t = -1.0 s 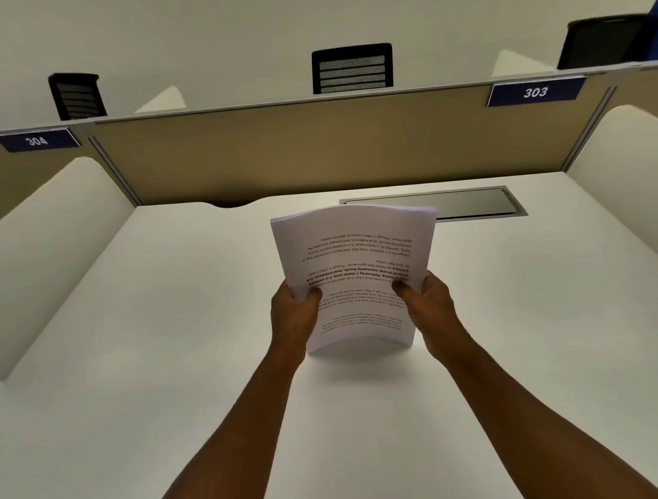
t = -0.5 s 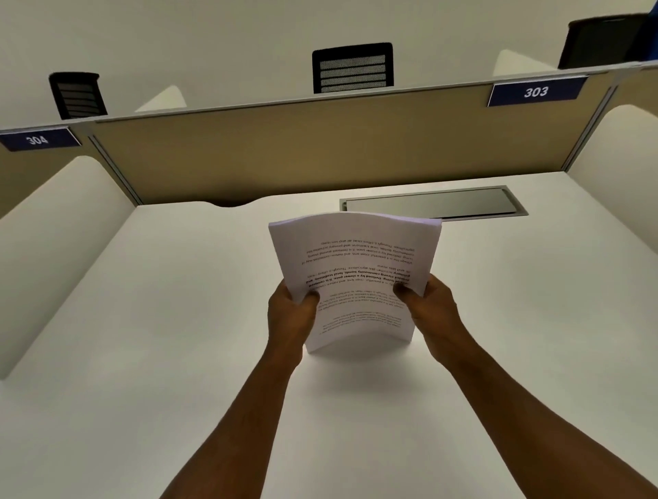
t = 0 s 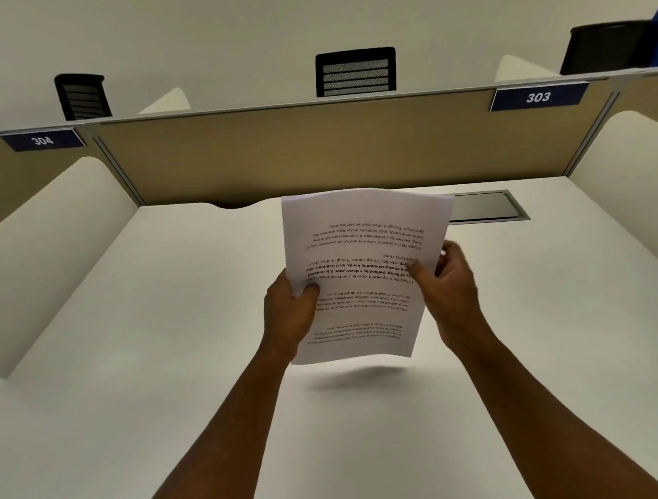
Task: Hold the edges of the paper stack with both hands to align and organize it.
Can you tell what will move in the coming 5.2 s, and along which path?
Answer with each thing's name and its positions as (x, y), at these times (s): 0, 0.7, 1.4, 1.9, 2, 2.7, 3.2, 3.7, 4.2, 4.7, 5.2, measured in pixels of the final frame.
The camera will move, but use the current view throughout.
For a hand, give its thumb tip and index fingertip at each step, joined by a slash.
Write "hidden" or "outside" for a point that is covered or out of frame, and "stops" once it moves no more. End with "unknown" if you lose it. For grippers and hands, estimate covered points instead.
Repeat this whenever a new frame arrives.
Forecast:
stack of printed white paper: (362, 280) (360, 297) (356, 278) (353, 294) (353, 293) (356, 302) (356, 301) (369, 306) (362, 273) (356, 288) (358, 288)
left hand: (315, 278)/(315, 266) (329, 276)/(325, 263) (281, 288)/(281, 275) (287, 302)/(282, 286) (283, 302)/(279, 285) (295, 309)/(289, 293) (295, 317)/(290, 300) (306, 280)/(311, 273) (293, 255)/(247, 206) (311, 288)/(311, 275) (318, 300)/(317, 285)
right hand: (407, 262)/(420, 244) (409, 257)/(394, 252) (428, 266)/(424, 254) (421, 288)/(419, 274) (424, 288)/(423, 272) (416, 295)/(417, 281) (414, 298)/(416, 285) (395, 274)/(409, 218) (404, 248)/(402, 243) (399, 288)/(400, 270) (396, 301)/(394, 279)

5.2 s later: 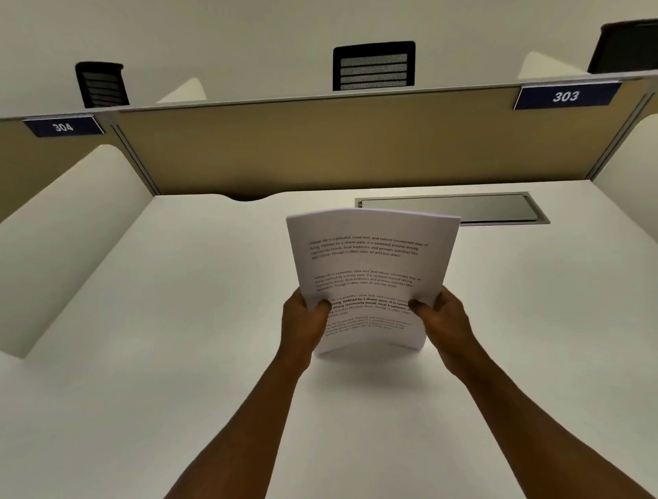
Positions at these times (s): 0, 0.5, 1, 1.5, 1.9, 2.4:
stack of printed white paper: (371, 287) (373, 283) (340, 263) (246, 232) (210, 237) (199, 233)
left hand: (331, 297)/(330, 282) (332, 311)/(332, 291) (303, 305)/(301, 285) (213, 265)/(205, 247) (179, 255)/(177, 241) (170, 247)/(163, 237)
right hand: (410, 302)/(409, 279) (408, 309)/(405, 290) (381, 292)/(380, 277) (280, 250)/(283, 240) (232, 251)/(239, 244) (216, 238)/(224, 240)

